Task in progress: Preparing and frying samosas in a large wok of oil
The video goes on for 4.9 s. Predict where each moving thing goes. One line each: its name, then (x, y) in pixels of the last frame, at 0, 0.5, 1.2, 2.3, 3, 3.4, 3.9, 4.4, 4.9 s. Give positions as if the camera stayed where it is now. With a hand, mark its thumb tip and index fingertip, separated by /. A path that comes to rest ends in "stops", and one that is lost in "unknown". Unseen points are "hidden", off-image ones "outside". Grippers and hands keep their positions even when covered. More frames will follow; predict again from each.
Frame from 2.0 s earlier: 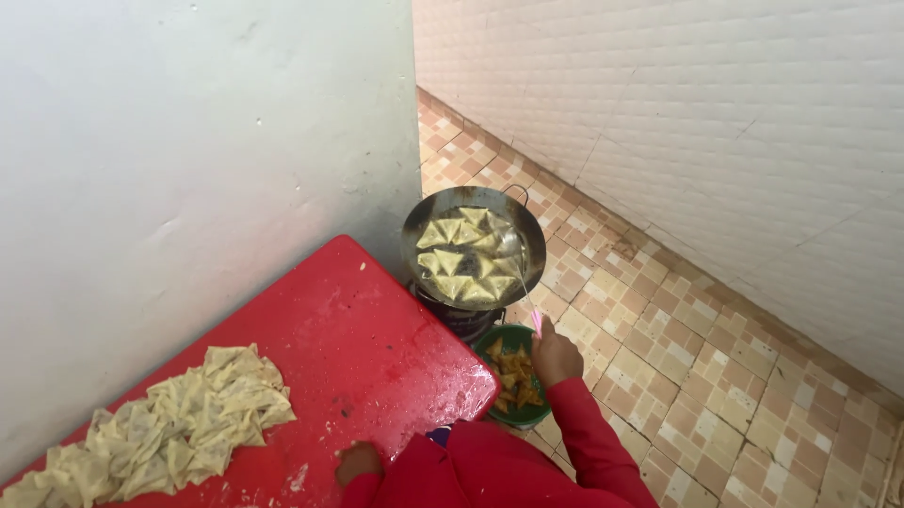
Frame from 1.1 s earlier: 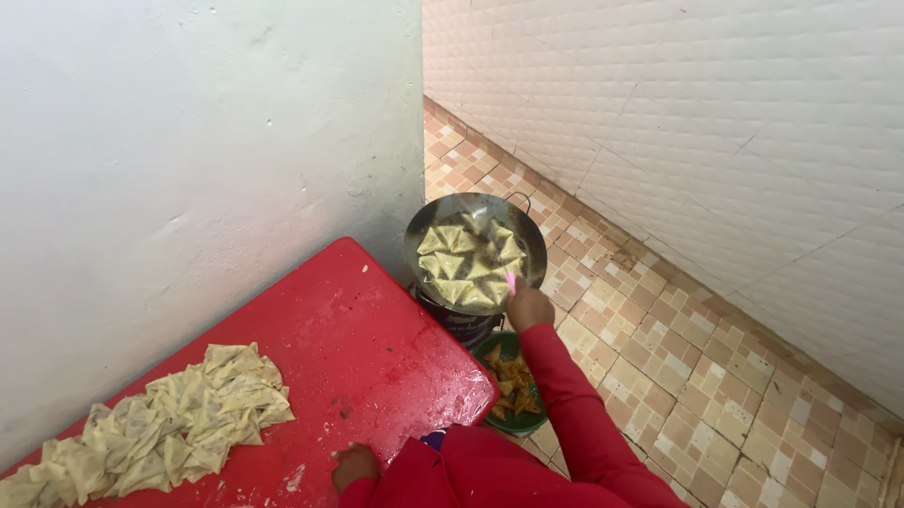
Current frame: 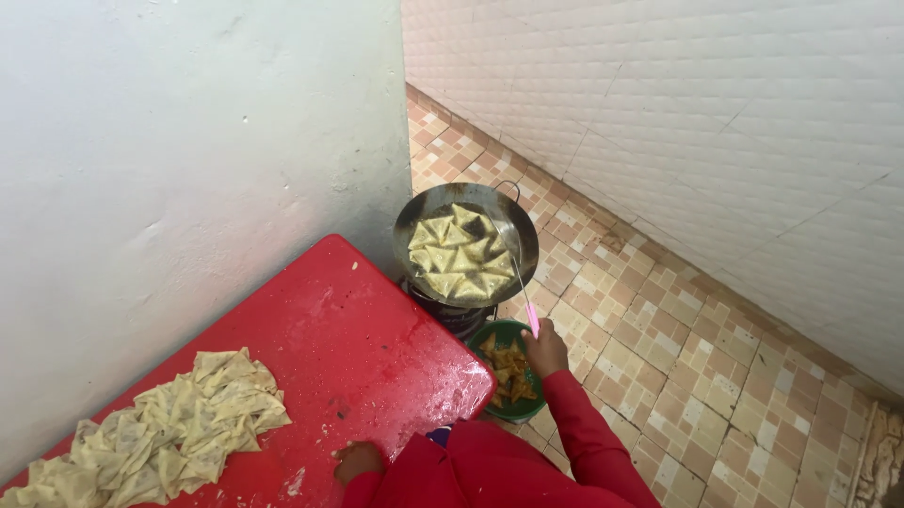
wire skimmer with pink handle: (517, 265) (496, 270) (495, 235) outside outside outside stops
raw samosa: hidden hidden hidden hidden hidden (222, 449) (366, 438) (368, 442) (353, 452)
raw samosa: hidden hidden hidden hidden hidden hidden hidden (232, 455) outside
left hand: (359, 458)/(350, 443) (355, 456)/(347, 441) (351, 448)/(351, 453) outside outside outside (227, 455)/(218, 441) (237, 457)/(225, 452) outside
right hand: (524, 330)/(533, 327) (505, 323)/(508, 322) (508, 308)/(515, 307) (300, 502)/(297, 506) (259, 427)/(268, 425) (251, 433)/(285, 411) (399, 418)/(405, 409) (402, 406)/(403, 396) outside

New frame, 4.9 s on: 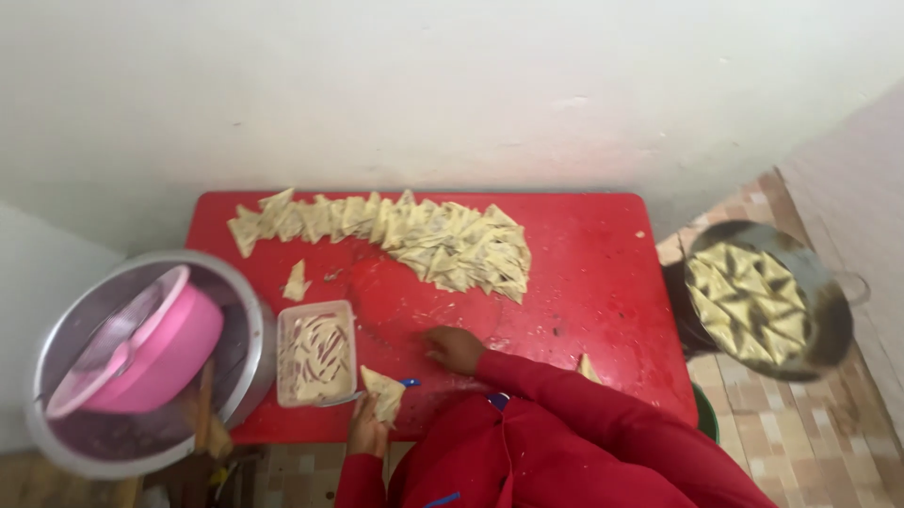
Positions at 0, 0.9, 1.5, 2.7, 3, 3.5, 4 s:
clear plastic tub of flour paste: (316, 353) (316, 353) (316, 353) (316, 353) (316, 353) (315, 342) (351, 321)
raw samosa: (381, 394) (321, 436) (370, 328) (484, 322) (525, 340) (618, 352) (619, 350)
left hand: (374, 388)/(374, 386) (324, 438)/(323, 433) (373, 330)/(371, 320) (475, 326)/(471, 315) (434, 332)/(428, 321) (314, 393)/(293, 389) (344, 368)/(323, 371)
right hand: (428, 351)/(419, 333) (317, 383)/(339, 370) (418, 339)/(385, 323) (498, 323)/(497, 317) (539, 335)/(539, 329) (637, 360)/(638, 356) (452, 276)/(459, 276)

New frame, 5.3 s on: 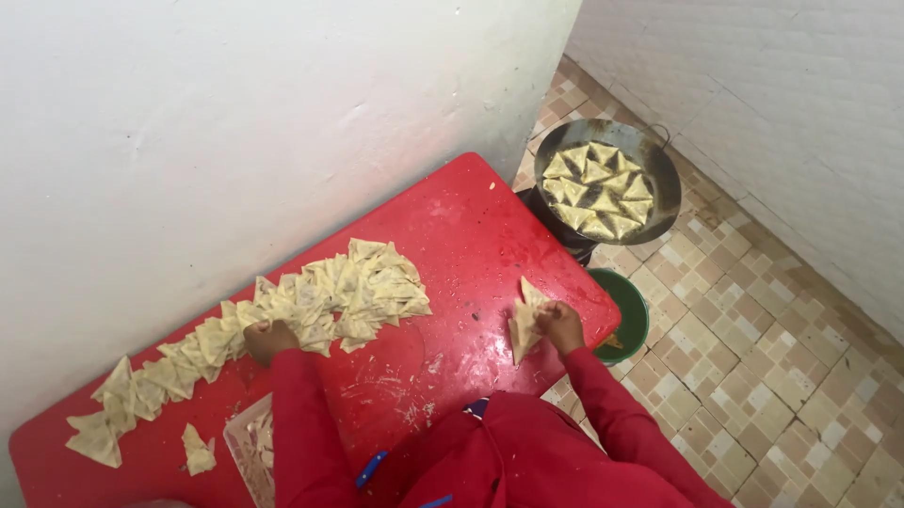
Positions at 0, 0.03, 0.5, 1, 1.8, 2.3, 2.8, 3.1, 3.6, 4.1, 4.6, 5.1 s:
raw samosa: (525, 320) (525, 315) (499, 274) stops
raw samosa: hidden hidden (459, 352) (552, 281) (563, 285) stops
raw samosa: hidden hidden hidden hidden (434, 340) (484, 239) stops
raw samosa: hidden hidden hidden hidden hidden hidden hidden hidden (375, 480) outside (334, 446) (354, 403)
left hand: (276, 317)/(265, 321) (277, 318)/(267, 321) (461, 338)/(456, 339) (354, 331)/(352, 330) (429, 336)/(421, 335) (315, 291)/(317, 292) (314, 288)/(310, 289) (312, 314)/(299, 306) (366, 483)/(363, 471) outside (330, 446)/(322, 427) (344, 406)/(343, 387)
right hand: (534, 312)/(538, 309) (534, 307)/(539, 305) (465, 338)/(463, 330) (563, 293)/(564, 293) (473, 333)/(470, 315) (494, 260)/(499, 253) (493, 319)/(493, 314) (465, 325)/(465, 317) (329, 430)/(309, 422) (317, 440)/(308, 440) (371, 418)/(344, 441) (401, 381)/(376, 403)

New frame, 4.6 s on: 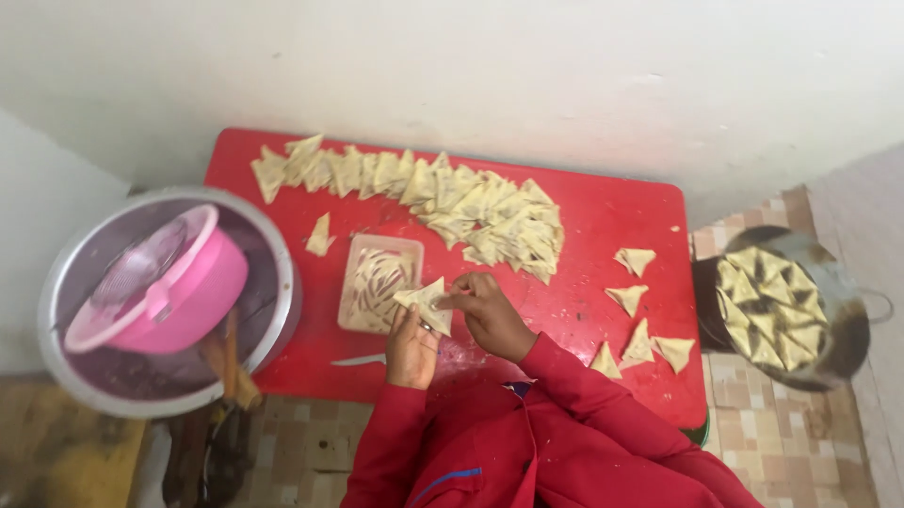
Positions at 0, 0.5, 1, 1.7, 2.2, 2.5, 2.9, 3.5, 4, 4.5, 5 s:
raw samosa: (427, 303) (473, 285) (479, 283) (528, 326) (668, 309) (671, 317) stops
raw samosa: hidden hidden hidden hidden hidden hidden (499, 257) (579, 361) (644, 400) (657, 396) (657, 396)
left hand: (413, 304)/(413, 287) (446, 284)/(453, 271) (452, 282)/(458, 269) (513, 317)/(516, 307) (465, 274)/(463, 270) (448, 220)/(445, 207) (498, 263)/(489, 258) (470, 272)/(466, 236) (452, 247)/(455, 239) (470, 261)/(463, 231) (530, 331)/(536, 315)
right hand: (467, 307)/(438, 305) (516, 299)/(486, 299) (517, 295)/(489, 288) (536, 324)/(536, 318) (671, 314)/(673, 316) (640, 328)/(645, 331) (580, 322)/(583, 313) (590, 366)/(594, 360) (644, 404)/(659, 402) (613, 376)/(622, 370) (563, 335)/(554, 334)

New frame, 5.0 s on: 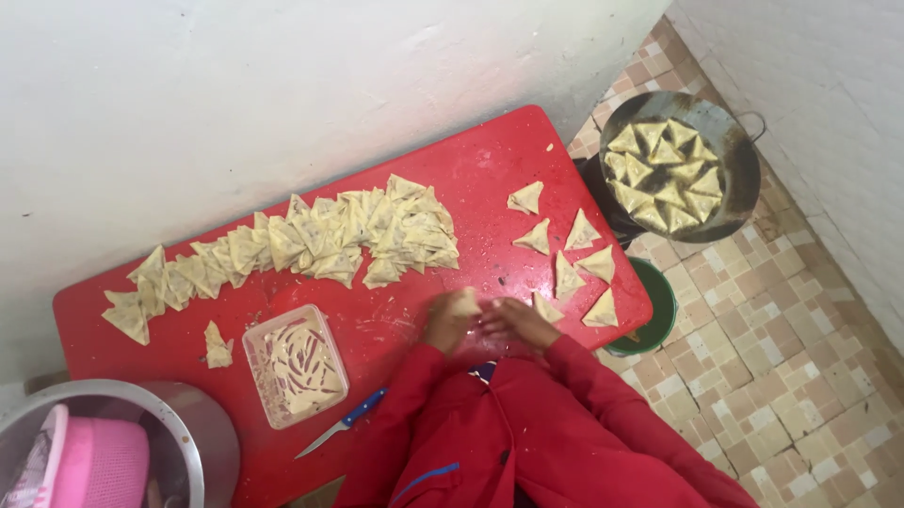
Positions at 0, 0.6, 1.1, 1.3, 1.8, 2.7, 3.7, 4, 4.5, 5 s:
raw samosa: (463, 303) (532, 273) stops
raw samosa: hidden hidden (390, 273) (439, 297) (517, 314) (560, 208) stops
raw samosa: hidden hidden hidden hidden hidden (406, 294) (496, 222) stops
raw samosa: hidden hidden hidden hidden hidden hidden hidden hidden (460, 256) (498, 267)
left hand: (467, 310)/(466, 290) (385, 270)/(367, 263) (393, 285)/(387, 279) (436, 308)/(430, 302) (395, 254)/(391, 248) (407, 288)/(399, 282) (423, 262)/(421, 268) (437, 211)/(423, 213) (446, 256)/(443, 256) (441, 268)/(443, 269)
right hand: (493, 301)/(489, 301) (544, 290)/(556, 276) (521, 297)/(526, 282) (495, 305)/(494, 300) (522, 312)/(528, 303) (548, 229)/(549, 229) (525, 269)/(523, 264) (530, 306)/(527, 301) (500, 282)/(500, 276) (506, 282)/(512, 263)

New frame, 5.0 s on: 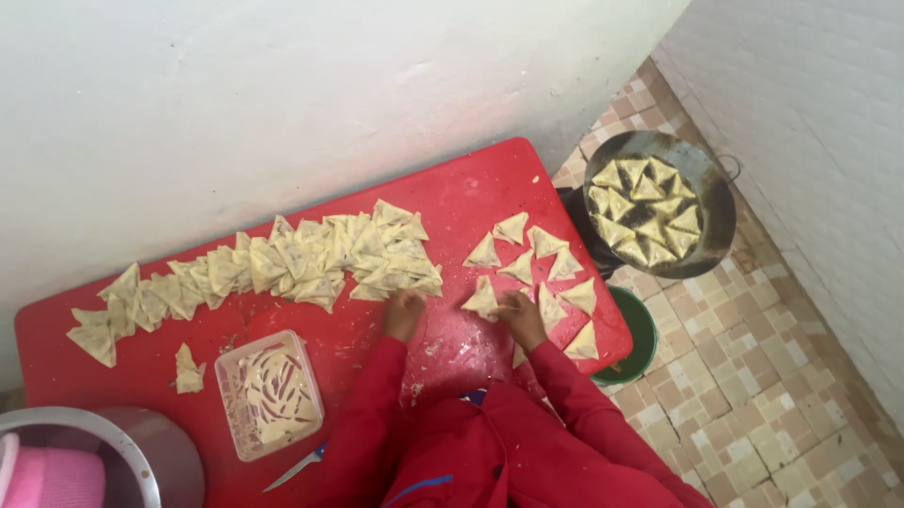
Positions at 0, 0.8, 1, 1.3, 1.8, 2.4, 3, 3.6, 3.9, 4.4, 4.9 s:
raw samosa: hidden (422, 232) (424, 238) (482, 322) (481, 214) (473, 187) stops
raw samosa: hidden hidden hidden hidden hidden (402, 278) outside (292, 434) (340, 375) (396, 348) (396, 350)
left hand: (424, 297)/(427, 297) (414, 242)/(410, 236) (423, 246)/(426, 246) (465, 316)/(467, 314) (411, 243)/(402, 237) (402, 286)/(386, 276) outside (277, 443)/(275, 429) (332, 374)/(334, 353) (380, 354)/(382, 321) (381, 357)/(383, 324)
right hand: (488, 314)/(496, 294) (497, 331)/(497, 321) (488, 324)/(489, 315) (484, 318)/(487, 319) (502, 232)/(507, 226) (473, 308)/(475, 298) (289, 423)/(267, 427) (298, 398)/(277, 406) (364, 377)/(331, 381) (446, 347)/(408, 343) (435, 343)/(393, 340)

